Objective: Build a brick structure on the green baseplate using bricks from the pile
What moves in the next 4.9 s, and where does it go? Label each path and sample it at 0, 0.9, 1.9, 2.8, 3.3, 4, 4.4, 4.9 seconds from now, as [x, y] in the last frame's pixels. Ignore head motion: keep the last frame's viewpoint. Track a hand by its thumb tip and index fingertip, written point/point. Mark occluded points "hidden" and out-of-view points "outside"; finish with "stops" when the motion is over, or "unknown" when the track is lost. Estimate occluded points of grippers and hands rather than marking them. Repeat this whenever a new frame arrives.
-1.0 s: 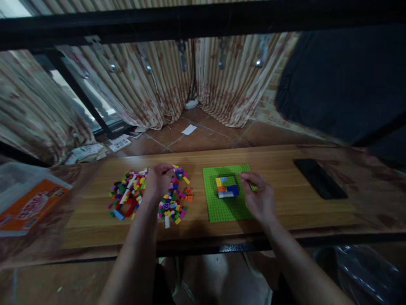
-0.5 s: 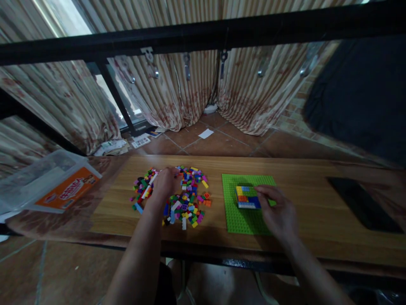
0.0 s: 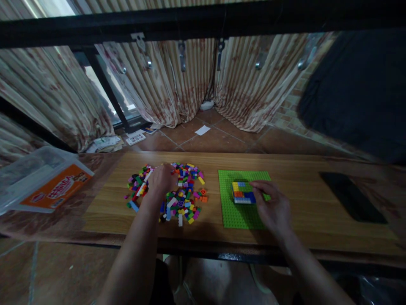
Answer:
left hand: [174, 174]/[172, 171] [243, 191]/[243, 184] [235, 190]/[240, 187] [240, 196]/[241, 199] [239, 196]/[241, 198] [236, 195]/[239, 198] [237, 195]/[240, 192] [243, 202]/[246, 192]
right hand: [255, 188]/[249, 186] [242, 195]/[240, 186] [248, 195]/[245, 194] [248, 194]/[240, 193] [246, 194]/[239, 193] [246, 194]/[239, 196] [254, 193]/[248, 186] [250, 191]/[251, 183]

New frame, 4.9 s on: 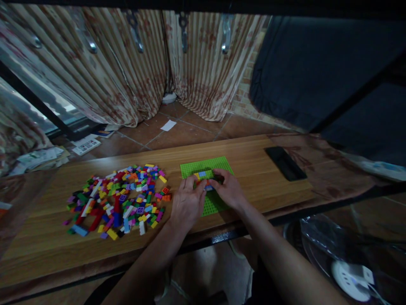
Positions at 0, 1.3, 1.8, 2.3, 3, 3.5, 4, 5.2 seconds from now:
small light purple brick: hidden hidden hidden hidden [168, 194] [178, 188] stops
small red-orange brick: hidden hidden hidden hidden [165, 196] [176, 191] hidden hidden
left hand: [204, 192]/[206, 181] [134, 176]/[140, 171] [135, 192]/[140, 194] unknown
right hand: [210, 180]/[211, 172] [185, 193]/[178, 191] [171, 201]/[163, 199] [170, 200]/[162, 201] [167, 198]/[163, 190] [177, 192]/[176, 190] [177, 194]/[175, 190] [180, 193]/[176, 189]

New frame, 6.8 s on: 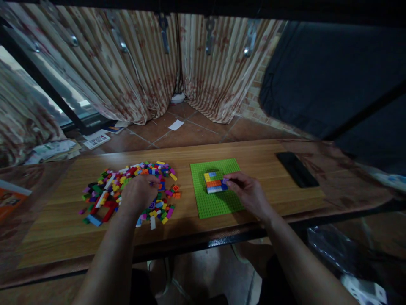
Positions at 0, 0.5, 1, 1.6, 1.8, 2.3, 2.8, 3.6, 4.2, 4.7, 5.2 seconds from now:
small light purple brick: [225, 181] [217, 186] [210, 190] stops
left hand: [157, 184]/[159, 183] [201, 187]/[205, 191] [206, 191]/[209, 196] [206, 193]/[209, 197] [206, 193]/[209, 196] [206, 192]/[210, 195] [207, 189]/[208, 196] [207, 188]/[206, 198] [142, 172]/[141, 173] [141, 212]/[139, 207] [133, 195]/[136, 196]
right hand: [226, 182]/[224, 180] [211, 192]/[206, 192] [214, 190]/[208, 191] [215, 190]/[211, 186] [213, 191]/[209, 187] [213, 192]/[208, 186] [213, 190]/[209, 190] [211, 190]/[208, 191] [221, 178]/[219, 176] [217, 182]/[216, 181] [217, 182]/[215, 180]

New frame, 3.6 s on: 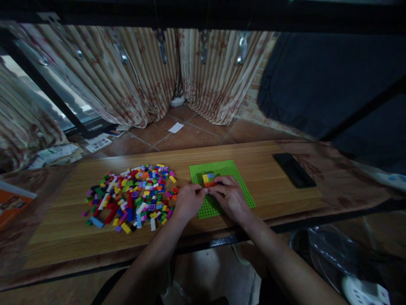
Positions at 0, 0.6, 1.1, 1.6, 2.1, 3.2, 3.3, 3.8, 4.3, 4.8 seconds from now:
left hand: [206, 189]/[205, 199] [142, 174]/[142, 175] [142, 213]/[140, 208] [134, 197]/[138, 197] [123, 198]/[131, 193] [126, 191]/[130, 183] [131, 186]/[134, 181] [209, 192]/[212, 189] stops
right hand: [209, 191]/[207, 192] [219, 180]/[217, 178] [215, 183]/[214, 182] [215, 183]/[213, 182] [212, 186]/[210, 184] [212, 186]/[210, 185] [214, 184]/[212, 183] [230, 173]/[226, 174] [229, 176]/[224, 177] [219, 185]/[215, 186]

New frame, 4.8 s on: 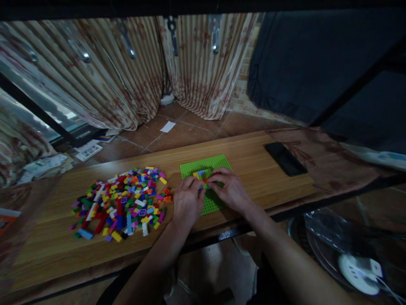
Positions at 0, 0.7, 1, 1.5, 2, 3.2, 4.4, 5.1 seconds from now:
left hand: [202, 190]/[204, 187] [203, 190]/[204, 191] [190, 186]/[196, 181] [125, 173]/[127, 167] [118, 174]/[118, 171] [109, 177]/[109, 175] [205, 191]/[210, 183] [210, 186]/[209, 184]
right hand: [210, 183]/[206, 184] [208, 184]/[206, 186] [226, 163]/[225, 164] [183, 201]/[177, 202] [169, 205]/[161, 204] [151, 198]/[148, 190] [207, 185]/[206, 168] [226, 167]/[224, 160]

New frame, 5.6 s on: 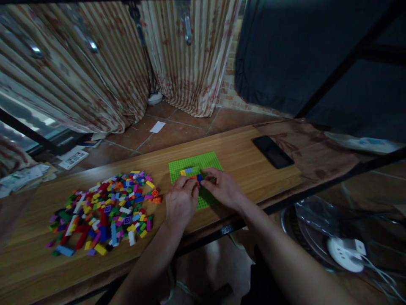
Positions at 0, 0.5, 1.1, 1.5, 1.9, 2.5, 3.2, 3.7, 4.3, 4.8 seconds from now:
left hand: [196, 186]/[197, 182] [195, 187]/[196, 183] [196, 186]/[197, 184] [195, 185]/[197, 181] [196, 185]/[197, 183] [196, 185]/[196, 185] [193, 188]/[194, 180] [174, 187]/[175, 174] [179, 192]/[183, 181] [163, 194]/[164, 190]
right hand: [202, 181]/[200, 172] [199, 180]/[200, 173] [198, 180]/[199, 175] [198, 178]/[199, 174] [198, 179]/[199, 174] [199, 179]/[199, 175] [197, 180]/[199, 174] [205, 169]/[202, 170] [201, 172]/[202, 169] [191, 181]/[193, 171]

